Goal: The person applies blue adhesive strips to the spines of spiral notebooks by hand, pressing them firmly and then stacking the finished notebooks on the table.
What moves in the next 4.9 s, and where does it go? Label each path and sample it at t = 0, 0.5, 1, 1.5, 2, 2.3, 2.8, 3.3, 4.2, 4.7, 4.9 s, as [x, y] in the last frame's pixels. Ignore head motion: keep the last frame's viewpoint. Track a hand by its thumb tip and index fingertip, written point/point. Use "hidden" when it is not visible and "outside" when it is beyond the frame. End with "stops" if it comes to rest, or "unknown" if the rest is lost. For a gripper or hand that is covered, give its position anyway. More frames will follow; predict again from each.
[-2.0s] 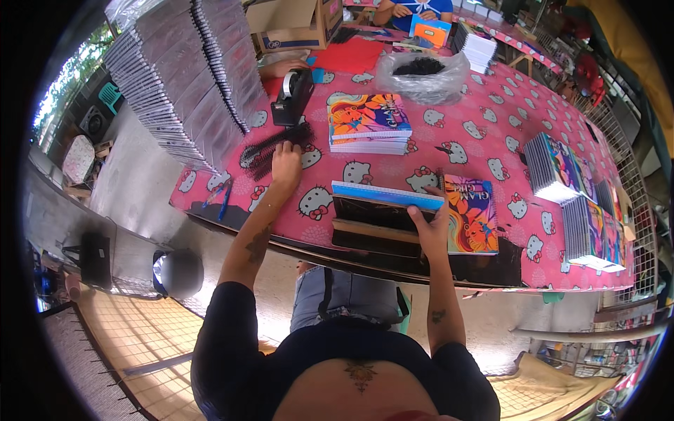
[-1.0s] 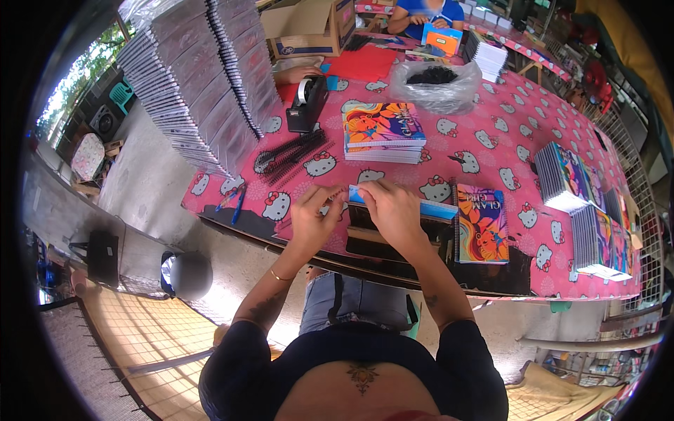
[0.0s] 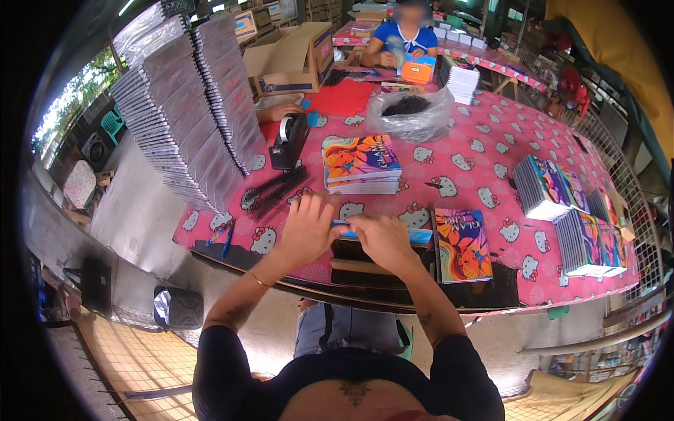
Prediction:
colorful notebook with blue back cover: [383, 234] [379, 235] [376, 237] [393, 240] [374, 237] [373, 236] [365, 234] [361, 232] [366, 234] [473, 224] [462, 243]
black spiral binding coil: [300, 222] [309, 222] [328, 227] [349, 229] [350, 226] [351, 226] [356, 226] [357, 225] [360, 229] [444, 228] [435, 244]
left hand: [347, 227]/[334, 197] [356, 254]/[340, 216] [368, 252]/[358, 207] [382, 271]/[380, 227] [386, 255]/[385, 212] [389, 233]/[378, 189] [399, 252]/[397, 207] [400, 277]/[401, 233] [383, 241]/[394, 233] [363, 167]/[365, 155] [358, 178]/[361, 166]
right hand: [355, 228]/[350, 222] [376, 238]/[370, 224] [380, 239]/[375, 226] [416, 248]/[428, 224] [394, 243]/[407, 230] [399, 246]/[397, 239] [397, 249]/[395, 239] [394, 250]/[394, 238] [404, 248]/[413, 225] [482, 263]/[476, 244] [451, 282]/[456, 263]

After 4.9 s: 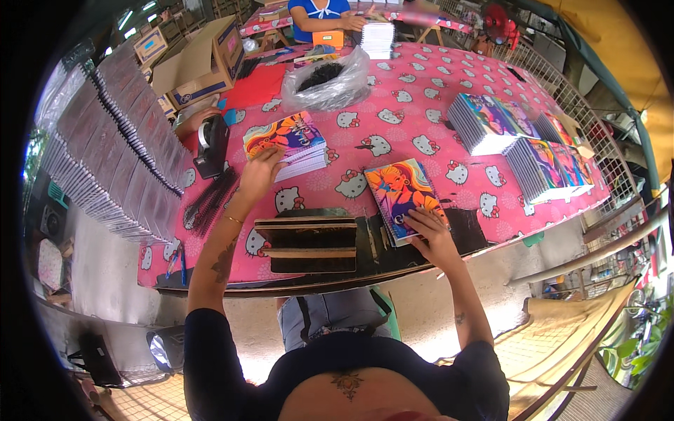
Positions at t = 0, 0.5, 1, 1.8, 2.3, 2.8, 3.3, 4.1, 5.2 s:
colorful notebook with blue back cover: [284, 136] [283, 135] [309, 142] [332, 203] [346, 202] [343, 204] [344, 202] [338, 207] [308, 176]
left hand: [284, 163]/[283, 149] [280, 164]/[281, 151] [285, 149]/[287, 142] [290, 202]/[301, 182] [318, 201]/[319, 177] [314, 203]/[316, 178] [318, 198]/[319, 175] [310, 207]/[312, 187] [280, 191]/[282, 181]
right hand: [408, 240]/[407, 219] [420, 242]/[418, 218] [384, 213]/[408, 172] [352, 221]/[353, 210] [364, 224]/[366, 212] [363, 223]/[366, 215] [363, 218]/[365, 209] [356, 223]/[356, 215] [329, 185]/[330, 174]

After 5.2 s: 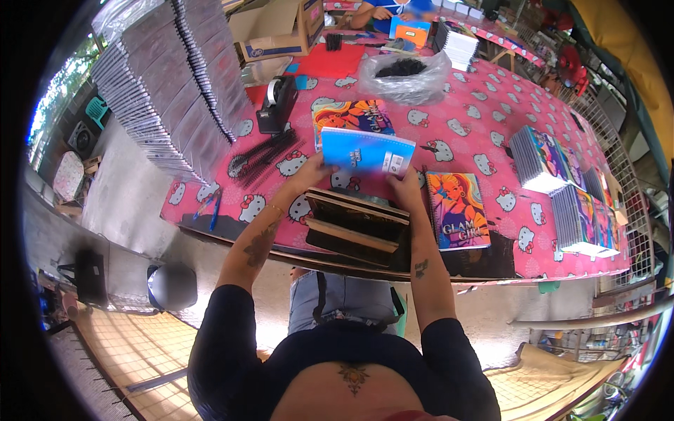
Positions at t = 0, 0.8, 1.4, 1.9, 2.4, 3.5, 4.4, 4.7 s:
colorful notebook with blue back cover: [365, 160] [362, 200] [372, 201] [366, 198] [367, 197] [362, 197] [367, 196] [374, 198]
black spiral binding coil: hidden hidden hidden [278, 169] [279, 207] [290, 184] [307, 189] [333, 187]
left hand: [334, 167]/[339, 158] [323, 201]/[318, 169] [306, 184]/[299, 167] [298, 158]/[296, 145] [307, 195]/[305, 185] [342, 235]/[325, 196] [355, 222]/[347, 176] [367, 223]/[364, 177]
right hand: [384, 174]/[387, 164] [383, 229]/[397, 206] [395, 215]/[407, 193] [333, 196]/[332, 177] [326, 187]/[328, 182] [355, 196]/[350, 184] [367, 201]/[365, 174] [394, 206]/[406, 178]

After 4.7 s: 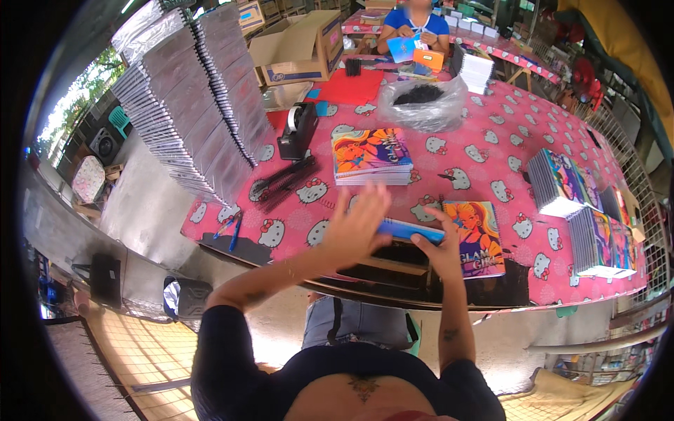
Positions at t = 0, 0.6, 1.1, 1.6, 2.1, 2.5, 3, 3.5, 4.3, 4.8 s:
colorful notebook with blue back cover: [392, 228] [371, 228] [370, 226] [368, 224] [370, 224] [414, 202] [471, 236] stops
colorful notebook with blue back cover: [371, 151] [371, 151] [371, 151] [371, 151] [371, 151] [371, 151] [373, 147] [393, 151] [379, 225] [386, 228]
black spiral binding coil: [353, 216] [357, 219] [365, 218] [368, 216] [371, 218] [394, 190] [499, 234] hidden hidden hidden
left hand: [384, 252]/[383, 207] [386, 260]/[385, 219] [401, 266]/[404, 221] [403, 268]/[409, 228] [410, 234]/[410, 224] [408, 218]/[414, 202] [367, 173]/[370, 163] [372, 150]/[380, 139] [341, 219]/[340, 198] [300, 177]/[298, 173]
right hand: [412, 237]/[424, 209] [403, 239]/[403, 225] [406, 241]/[401, 232] [406, 239]/[402, 228] [425, 229]/[421, 227] [418, 251]/[437, 226] [489, 238]/[501, 224] [451, 217]/[479, 186] [404, 235]/[417, 211] [418, 234]/[431, 215]

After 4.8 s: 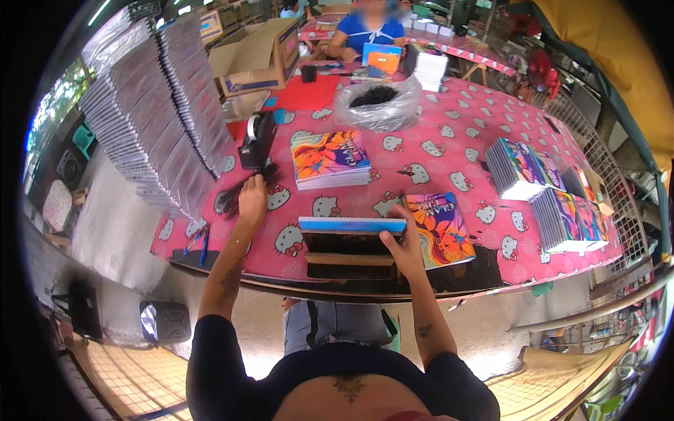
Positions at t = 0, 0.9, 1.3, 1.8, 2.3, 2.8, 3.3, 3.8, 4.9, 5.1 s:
colorful notebook with blue back cover: [352, 226] [355, 226] [354, 226] [354, 225] [349, 227] [351, 229] [352, 229] [340, 228] [334, 226] [335, 226]
black spiral binding coil: hidden [274, 239] [268, 227] [275, 218] [284, 219] [305, 220] [323, 219] [328, 218] [334, 219] [333, 220]
left hand: [263, 185]/[261, 181] [298, 225]/[295, 219] [304, 226]/[301, 214] [329, 245]/[307, 206] [334, 247]/[320, 205] [347, 239]/[337, 198] [353, 249]/[354, 204] [359, 253]/[357, 208] [376, 265]/[376, 232] [374, 232]/[372, 221]
right hand: [383, 230]/[394, 210] [313, 219]/[316, 215] [319, 223]/[317, 216] [333, 223]/[328, 214] [348, 226]/[344, 217] [360, 229]/[359, 197] [371, 233]/[383, 211] [373, 238]/[370, 229] [371, 241]/[367, 228] [382, 236]/[379, 225]

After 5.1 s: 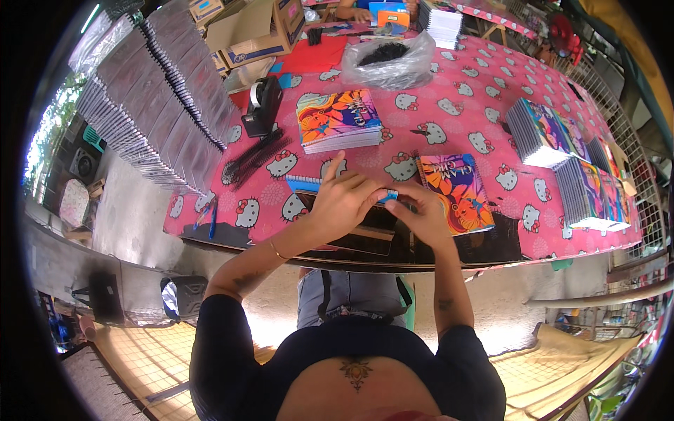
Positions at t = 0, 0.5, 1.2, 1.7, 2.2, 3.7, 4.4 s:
colorful notebook with blue back cover: [340, 191] [340, 190] [456, 194] stops
colorful notebook with blue back cover: [338, 115] [338, 115] [338, 115] [399, 179] [386, 178] [345, 193] [362, 189]
black spiral binding coil: [338, 184] [338, 182] [427, 197] hidden hidden hidden [421, 197]
black spiral binding coil: hidden hidden hidden hidden hidden [252, 158] [274, 203]
left hand: [382, 197]/[380, 184] [377, 199]/[383, 186] [322, 131]/[325, 117] [372, 156]/[382, 141] [354, 163]/[367, 146] [281, 146]/[279, 136] [299, 192]/[294, 185]
right hand: [392, 200]/[388, 188] [390, 199]/[393, 186] [436, 242]/[449, 214] [418, 213]/[425, 197] [410, 201]/[415, 190] [351, 199]/[360, 169] [316, 189]/[317, 182]

